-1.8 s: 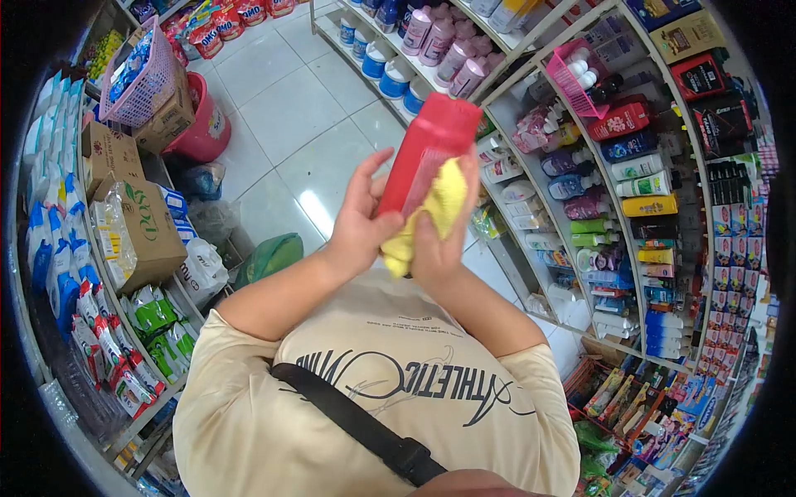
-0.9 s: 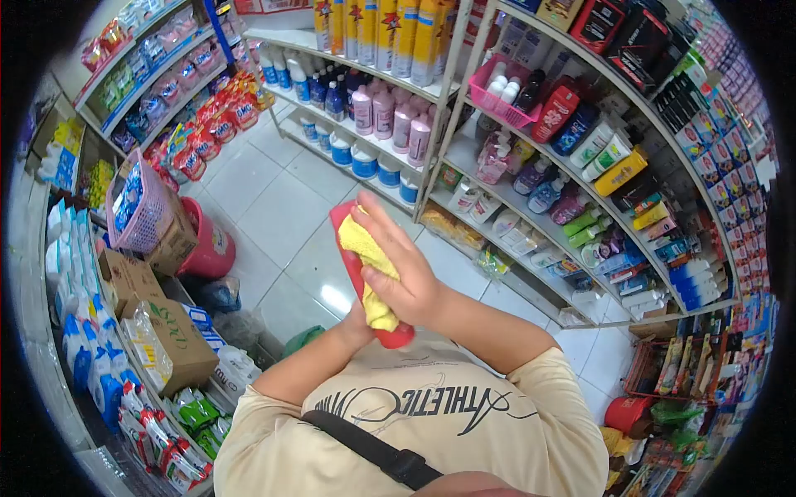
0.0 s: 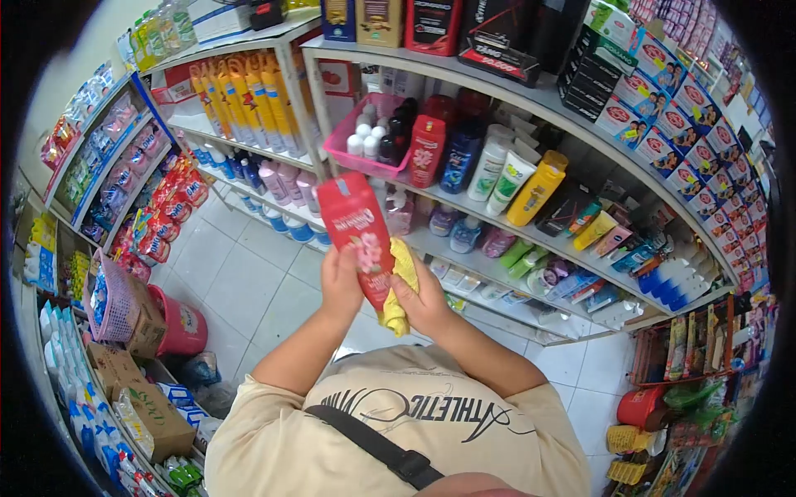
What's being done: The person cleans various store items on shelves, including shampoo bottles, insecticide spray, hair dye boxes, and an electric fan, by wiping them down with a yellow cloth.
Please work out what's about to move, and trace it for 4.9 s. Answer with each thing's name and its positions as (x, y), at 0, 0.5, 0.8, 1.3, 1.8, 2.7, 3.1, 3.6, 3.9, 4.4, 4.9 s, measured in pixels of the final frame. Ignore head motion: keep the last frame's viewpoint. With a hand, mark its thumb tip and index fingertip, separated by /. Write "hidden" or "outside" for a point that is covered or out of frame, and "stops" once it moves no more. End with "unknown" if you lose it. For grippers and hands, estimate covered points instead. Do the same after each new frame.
red shampoo bottle: (361, 239) (367, 110) (374, 85) hidden hidden hidden hidden hidden hidden hidden hidden
yellow cloth: (399, 288) (455, 252) (445, 225) (437, 221) (459, 250) (477, 274) (481, 287) (473, 280) stops
left hand: (345, 243)/(361, 234) (371, 116)/(365, 108) (396, 82)/(389, 73) (426, 76)/(426, 63) (440, 85)/(445, 68) (505, 87)/(511, 69) (432, 63)/(428, 49) (405, 109)/(400, 100) (407, 95)/(402, 88) (411, 89)/(406, 82) (467, 145)/(470, 121)
right hand: (393, 277)/(397, 239) (458, 240)/(454, 221) (449, 214)/(449, 199) (444, 209)/(449, 199) (468, 236)/(471, 226) (486, 260)/(489, 250) (495, 274)/(498, 264) (485, 265)/(488, 255) stops

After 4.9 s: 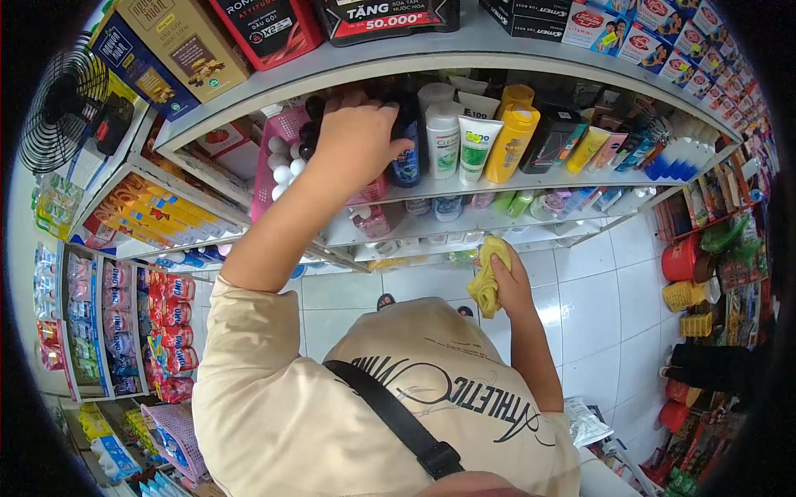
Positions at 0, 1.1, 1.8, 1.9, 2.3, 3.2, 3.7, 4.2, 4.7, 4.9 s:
yellow cloth: (489, 275) (443, 295) (367, 399) (357, 414) (332, 403) (337, 394) (369, 415) (331, 399) (307, 409) (316, 405)
dark blue Clear shampoo bottle: (405, 152) (393, 289) (338, 383) (329, 400) (329, 359) (336, 379) (332, 390) (340, 383) (303, 349) (329, 373)
left hand: (404, 143)/(391, 108) (376, 294)/(368, 280) (327, 416)/(325, 395) (318, 434)/(317, 414) (303, 400)/(287, 374) (340, 413)/(329, 392) (320, 435)/(310, 409) (337, 428)/(337, 401) (313, 410)/(305, 387) (324, 416)/(318, 393)
right hand: (494, 257)/(491, 240) (434, 292)/(428, 260) (345, 401)/(339, 382) (339, 429)/(323, 398) (310, 402)/(309, 365) (324, 396)/(325, 368) (390, 402)/(363, 383) (334, 408)/(343, 386) (307, 419)/(308, 390) (307, 422)/(317, 381)

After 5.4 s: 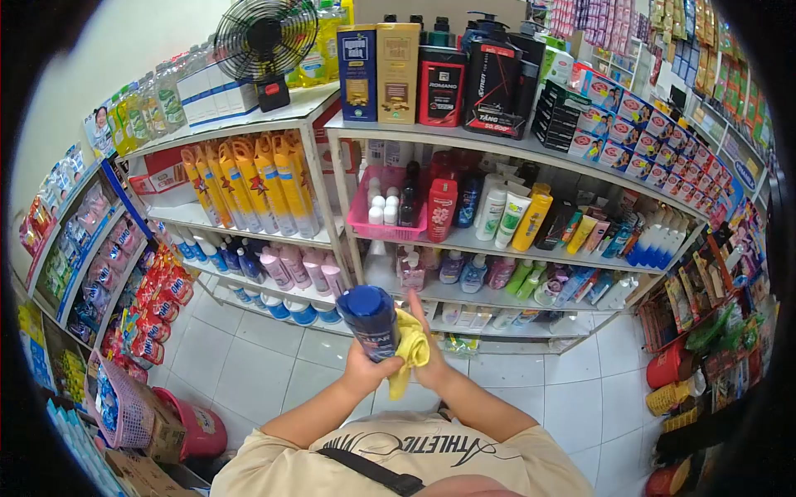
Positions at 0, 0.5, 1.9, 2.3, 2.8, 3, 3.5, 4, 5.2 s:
yellow cloth: (409, 349) (452, 299) (389, 275) (417, 255) (477, 244) (490, 249) (502, 256) (502, 234) (474, 246)
dark blue Clear shampoo bottle: (373, 323) (478, 304) (464, 209) (465, 207) (465, 207) (465, 207) (465, 207) hidden hidden
dark blue box with gold trim: (357, 75) (357, 75) (357, 75) (357, 75) (357, 75) (357, 74) (332, 67) (480, 217) (478, 193)
left hand: (400, 360)/(390, 316) (467, 323)/(452, 300) (395, 273)/(389, 265) (417, 256)/(412, 242) (397, 128)/(368, 104) (370, 86)/(341, 71) (357, 94)/(325, 82) (450, 229)/(455, 208) (462, 214)/(447, 190)
right hand: (396, 353)/(401, 304) (479, 303)/(484, 273) (468, 201)/(474, 183) (460, 215)/(468, 189) (495, 246)/(492, 231) (506, 252)/(504, 239) (520, 256)/(524, 240) (483, 256)/(499, 224) (469, 271)/(474, 242)

